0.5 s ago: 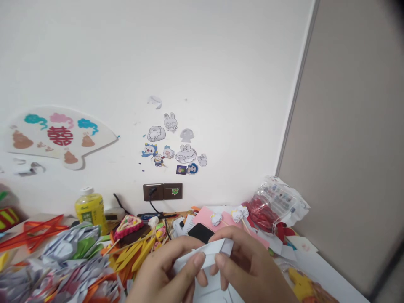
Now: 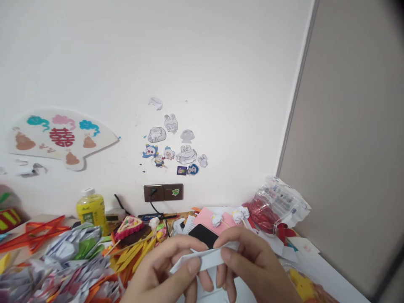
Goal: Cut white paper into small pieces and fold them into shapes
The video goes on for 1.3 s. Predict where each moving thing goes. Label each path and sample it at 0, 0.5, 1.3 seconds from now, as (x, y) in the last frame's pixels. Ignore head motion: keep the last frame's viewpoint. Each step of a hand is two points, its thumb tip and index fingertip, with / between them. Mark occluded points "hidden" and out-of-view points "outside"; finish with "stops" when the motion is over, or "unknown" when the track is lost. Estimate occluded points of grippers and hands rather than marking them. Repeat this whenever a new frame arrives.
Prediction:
folded white paper strip: (209, 257) (208, 253) (211, 247)
right hand: (219, 250)/(215, 253) (221, 244)/(220, 249) (225, 240)/(224, 244)

